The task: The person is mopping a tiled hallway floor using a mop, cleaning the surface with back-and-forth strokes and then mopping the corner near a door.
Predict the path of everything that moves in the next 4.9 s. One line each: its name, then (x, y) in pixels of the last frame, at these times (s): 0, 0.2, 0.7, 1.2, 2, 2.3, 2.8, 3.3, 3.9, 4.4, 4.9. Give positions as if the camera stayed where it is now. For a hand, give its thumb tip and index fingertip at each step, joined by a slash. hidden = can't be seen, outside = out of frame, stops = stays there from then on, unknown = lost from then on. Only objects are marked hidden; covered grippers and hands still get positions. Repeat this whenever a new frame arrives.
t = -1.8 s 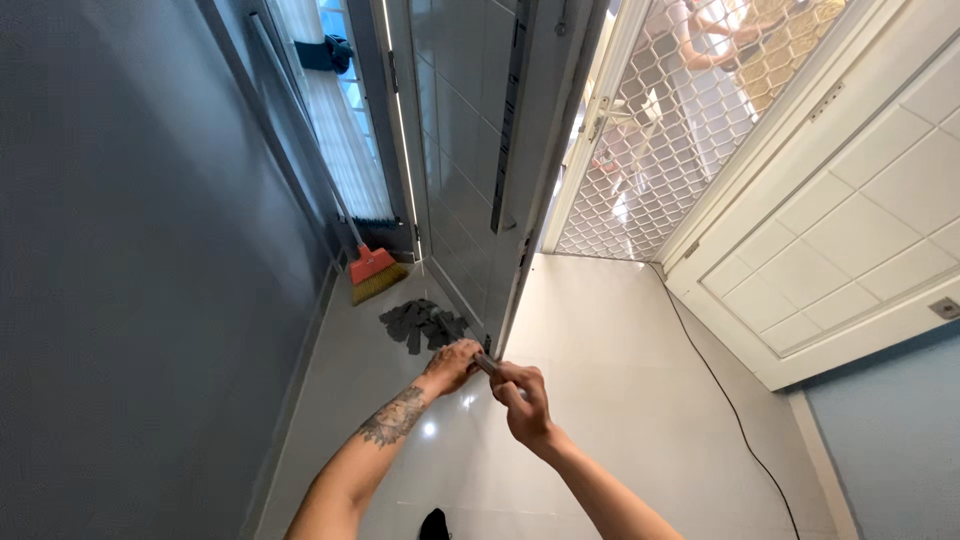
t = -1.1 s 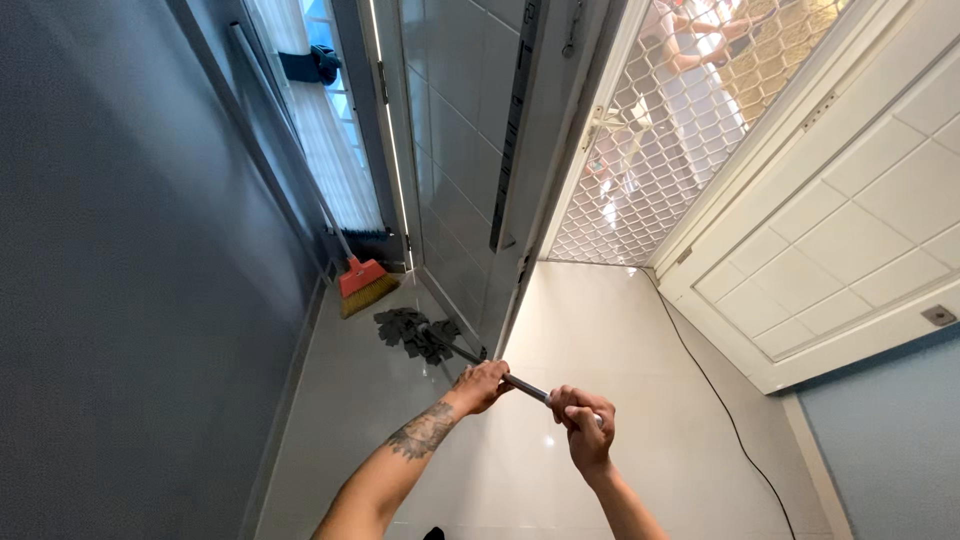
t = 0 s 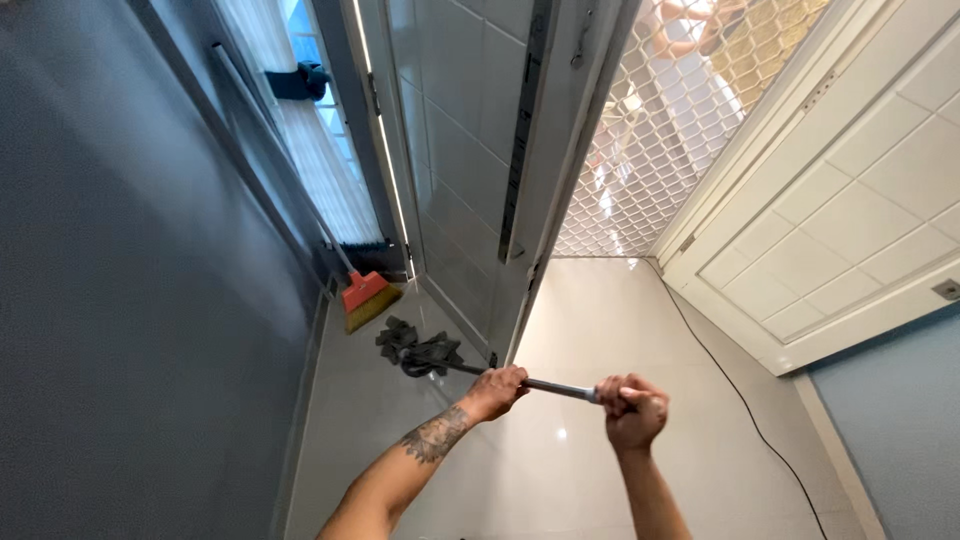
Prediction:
grey strip mop with metal handle: (466, 369) (415, 382) (449, 366) (443, 355) (440, 363) (466, 356) (484, 361) (484, 356) (475, 371) (447, 371) (424, 371)
left hand: (527, 393)/(520, 385) (475, 401)/(468, 395) (501, 375)/(490, 367) (504, 360)/(496, 356) (503, 373)/(484, 390) (520, 373)/(507, 386) (534, 384)/(517, 398) (528, 372)/(517, 385) (520, 388)/(509, 399) (487, 389)/(479, 394) (461, 385)/(452, 386)
right hand: (627, 395)/(627, 409) (562, 408)/(558, 424) (579, 367)/(583, 382) (586, 333)/(590, 348) (571, 378)/(578, 395) (569, 400)/(574, 414) (584, 427)/(595, 441) (594, 404)/(600, 416) (573, 431)/(585, 442) (520, 446)/(527, 453) (482, 447)/(482, 448)

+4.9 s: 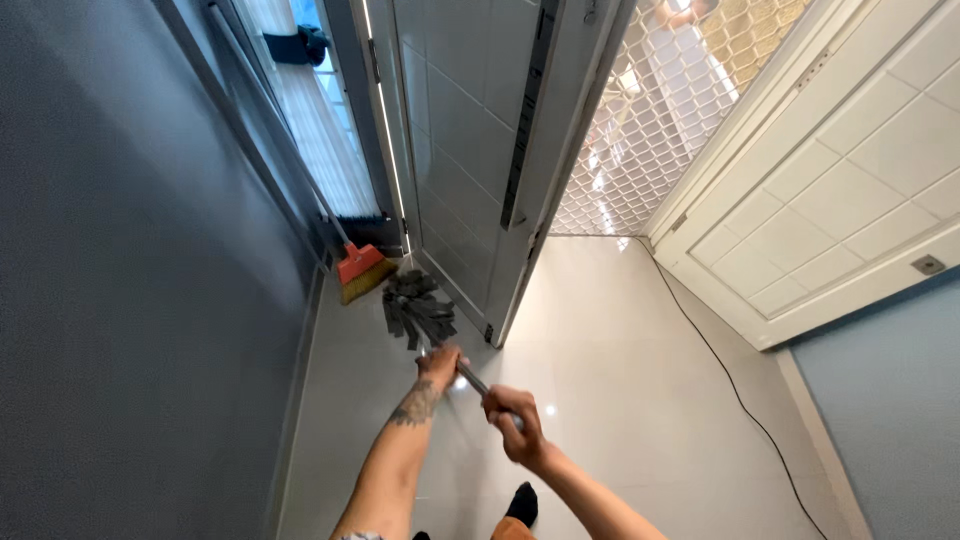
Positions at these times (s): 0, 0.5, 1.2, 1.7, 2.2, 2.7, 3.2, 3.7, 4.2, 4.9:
grey strip mop with metal handle: (437, 341) (428, 343) (388, 365) (407, 335) (412, 347) (405, 348) (381, 400) (351, 397) (322, 413) (288, 415)
left hand: (470, 356)/(461, 358) (439, 358)/(457, 363) (388, 477)/(397, 472) (413, 461)/(412, 452) (418, 478)/(422, 472) (431, 442)/(438, 448) outside (381, 533)/outside (332, 535)/outside (310, 527)/(324, 538)
right hand: (500, 415)/(500, 416) (469, 414)/(464, 403) (375, 414)/(377, 417) (404, 395)/(408, 382) (408, 414)/(414, 400) (407, 392)/(404, 383) (374, 481)/(385, 459) (354, 461)/(358, 442) (319, 469)/(330, 461) (292, 481)/(289, 492)

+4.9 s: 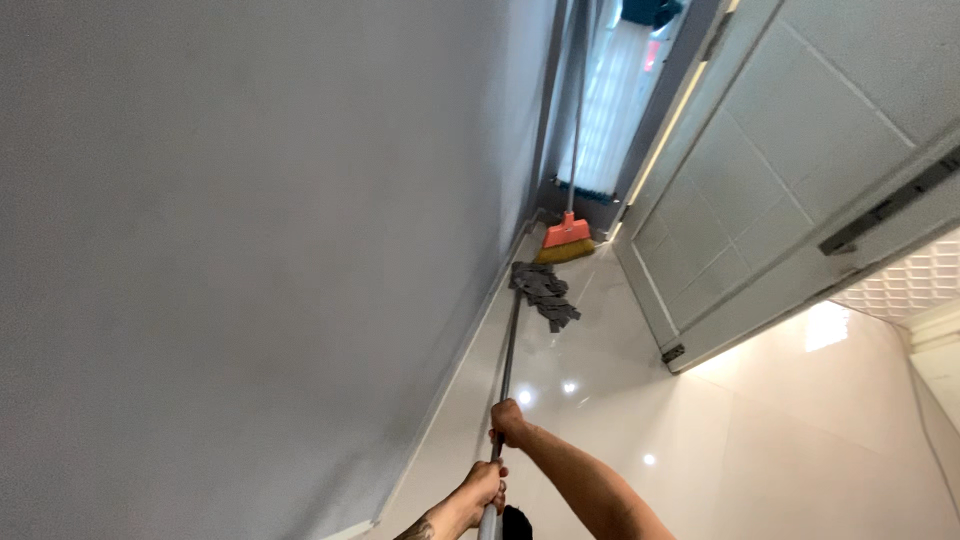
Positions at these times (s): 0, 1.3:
grey strip mop with metal handle: (510, 348) (534, 388)
left hand: (503, 461)/(511, 478) (486, 539)/outside
right hand: (489, 408)/(486, 417) (473, 467)/(471, 482)

